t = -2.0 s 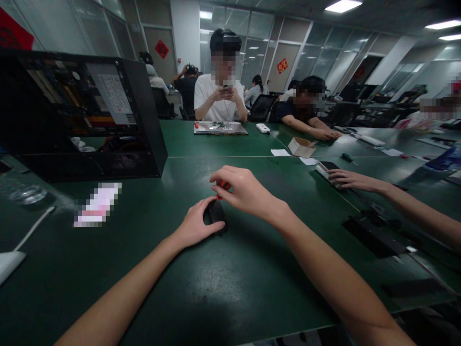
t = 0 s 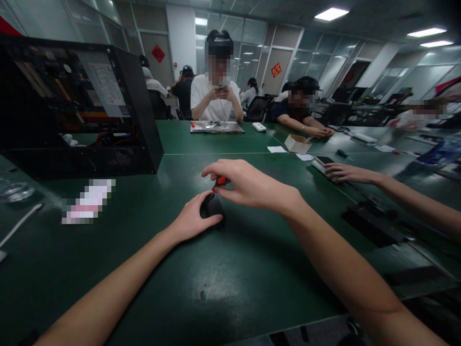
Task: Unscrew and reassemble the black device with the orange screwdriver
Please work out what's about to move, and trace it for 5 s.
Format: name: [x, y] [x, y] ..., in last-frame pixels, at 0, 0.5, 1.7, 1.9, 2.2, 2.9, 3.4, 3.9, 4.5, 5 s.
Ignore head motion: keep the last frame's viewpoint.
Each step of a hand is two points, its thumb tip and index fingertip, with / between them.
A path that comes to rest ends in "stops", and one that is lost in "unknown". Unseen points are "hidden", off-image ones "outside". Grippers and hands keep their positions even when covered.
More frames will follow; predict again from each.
orange and black screwdriver: [219, 183] [215, 183] [251, 211] [249, 213] [247, 212] [243, 219] [238, 218] [233, 208] [236, 205] [236, 205]
black device base with green circuit board: [212, 212] [212, 213] [214, 222] [213, 222] [213, 223] [215, 219] [215, 215] [214, 214] [218, 216] [218, 216]
black device cover: [214, 207] [214, 207] [214, 217] [213, 216] [213, 218] [215, 214] [214, 209] stops
left hand: [220, 216]/[215, 191] [221, 217]/[215, 193] [225, 231]/[215, 214] [226, 231]/[215, 215] [226, 232]/[214, 215] [226, 226]/[215, 210] [223, 218]/[219, 205] [218, 217]/[217, 203] [218, 220]/[218, 206] [218, 221]/[217, 207]
right hand: [216, 185]/[203, 179] [212, 182]/[203, 182] [258, 214]/[261, 220] [258, 216]/[260, 223] [248, 216]/[253, 221] [236, 225]/[243, 224] [232, 221]/[237, 224] [234, 212]/[231, 210] [238, 209]/[234, 207] [237, 207]/[232, 206]

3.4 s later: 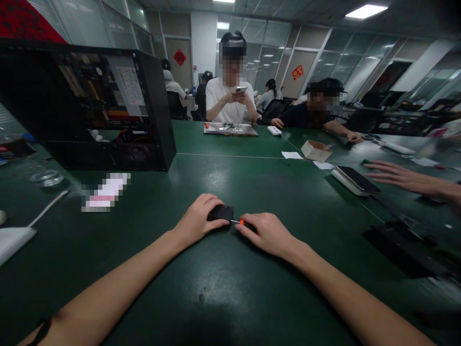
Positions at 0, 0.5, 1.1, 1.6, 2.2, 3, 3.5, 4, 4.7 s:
orange and black screwdriver: [244, 223] [241, 213] [245, 209] [243, 209] [240, 204] [239, 210] [248, 204] [238, 204] [238, 232]
black device base with green circuit board: [220, 217] [220, 217] [224, 219] [223, 219] [226, 223] [229, 226] [226, 224] [224, 222] [328, 185]
black device cover: [220, 211] [220, 210] [224, 212] [223, 212] [226, 216] [229, 218] [213, 199] [212, 203] [225, 214]
left hand: [228, 221]/[225, 208] [224, 220]/[223, 206] [223, 222]/[224, 209] [223, 224]/[224, 210] [227, 229]/[226, 212] [229, 230]/[230, 215] [216, 199]/[217, 201] [210, 202]/[211, 201] [223, 208]/[225, 210]
right hand: [237, 225]/[242, 229] [240, 217]/[237, 214] [245, 214]/[240, 211] [244, 212]/[238, 210] [244, 206]/[238, 202] [244, 211]/[235, 208] [251, 207]/[247, 204] [239, 218]/[235, 206] [324, 188]/[335, 185]

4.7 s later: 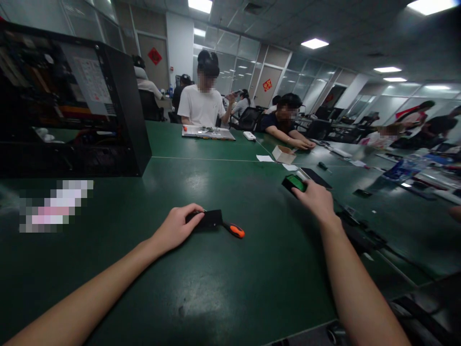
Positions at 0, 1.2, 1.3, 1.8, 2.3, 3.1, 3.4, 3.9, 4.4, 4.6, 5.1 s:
black device base with green circuit board: [295, 185] [307, 199] stops
black device cover: [205, 219] [219, 218] [220, 221] [320, 184] [315, 192] [311, 193] [310, 191] [305, 191] stops
left hand: [203, 213]/[205, 215] [207, 217]/[211, 219] [207, 218]/[212, 219] [207, 221]/[212, 222] [208, 222]/[212, 224] [209, 224]/[215, 227] [209, 225]/[214, 228] stops
right hand: [292, 189]/[300, 185] [221, 217]/[211, 222] [221, 218]/[209, 223] [313, 183]/[317, 179] [310, 194]/[312, 190] [310, 193]/[310, 191] [311, 192]/[310, 191] [303, 189]/[302, 188] [299, 187]/[300, 187] [297, 187]/[301, 186] [304, 185]/[301, 183]

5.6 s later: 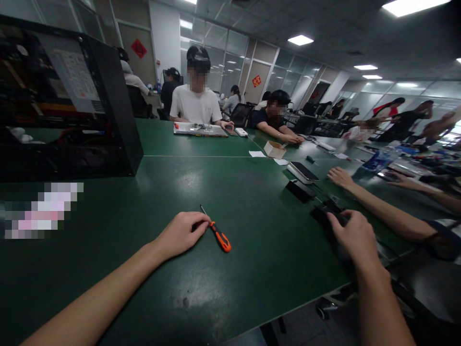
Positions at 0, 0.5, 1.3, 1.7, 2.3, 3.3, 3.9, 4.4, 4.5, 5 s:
orange and black screwdriver: [216, 230] [216, 230] [216, 230] [229, 215] [219, 204] [220, 204] [218, 210] [227, 195] [236, 188] [240, 204]
black box-shaped device: [331, 220] [266, 207] [196, 220] [199, 218] [202, 220] [204, 220] [205, 215] stops
left hand: [208, 223]/[214, 226] [207, 218]/[208, 202] [201, 220]/[203, 213] [206, 218]/[206, 210] [200, 227]/[202, 212] [202, 223]/[203, 210] [212, 229]/[200, 197] stops
right hand: [327, 211]/[336, 211] [270, 214]/[274, 207] [210, 235]/[205, 202] [224, 216]/[216, 203] [212, 208]/[213, 211] [213, 211]/[213, 209] [209, 225]/[214, 216] [226, 195]/[222, 189] [234, 188]/[234, 180] [243, 196]/[249, 176]

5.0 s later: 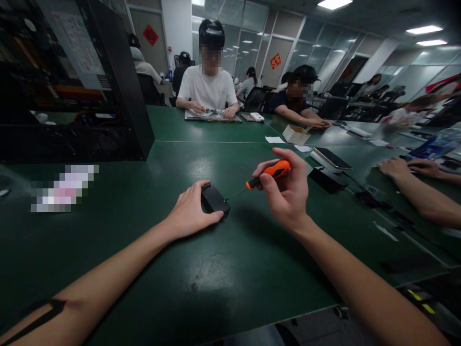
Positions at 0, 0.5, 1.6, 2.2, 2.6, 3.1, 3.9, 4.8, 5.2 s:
orange and black screwdriver: [259, 180] [254, 183] [255, 176] [251, 181] [253, 181] [252, 181] [242, 176] [230, 173] [230, 171]
right hand: [261, 177]/[270, 152] [255, 181]/[262, 159] [258, 163]/[264, 156] [254, 173]/[262, 158] [254, 173]/[262, 158] [254, 173]/[264, 158] [241, 173]/[242, 161] [227, 175]/[205, 171] [222, 167]/[214, 165]

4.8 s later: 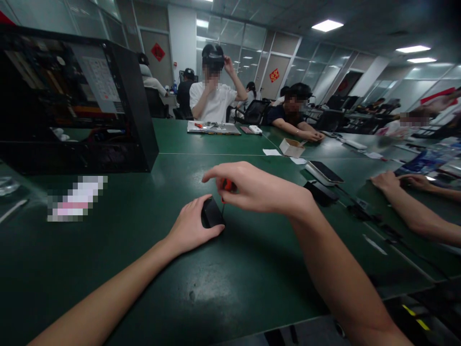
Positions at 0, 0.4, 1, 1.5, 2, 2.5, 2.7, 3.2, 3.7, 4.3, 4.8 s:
orange and black screwdriver: [226, 192] [226, 190] [218, 184] [213, 185] [212, 188] [208, 189] [205, 195] [210, 189] [213, 195] [246, 221] [236, 226]
black box-shaped device: [212, 215] [212, 216] [212, 217] [211, 218] [211, 218] [212, 219] [211, 219] [208, 220] [208, 220] [205, 231] [207, 231]
left hand: [222, 226]/[213, 196] [223, 228]/[214, 196] [223, 230]/[213, 197] [222, 229]/[214, 199] [222, 230]/[215, 200] [221, 230]/[213, 201] [218, 232]/[211, 203] [215, 229]/[211, 202] [216, 229]/[216, 203] [215, 253]/[211, 224] [215, 250]/[212, 224]
right hand: [224, 193]/[205, 189] [220, 185]/[213, 184] [212, 181]/[207, 180] [214, 187]/[198, 182] [210, 192]/[191, 186] [204, 192]/[194, 192] [205, 195]/[186, 192] [205, 192]/[199, 191] [218, 195]/[204, 199] [250, 225]/[257, 232] [243, 229]/[248, 233]

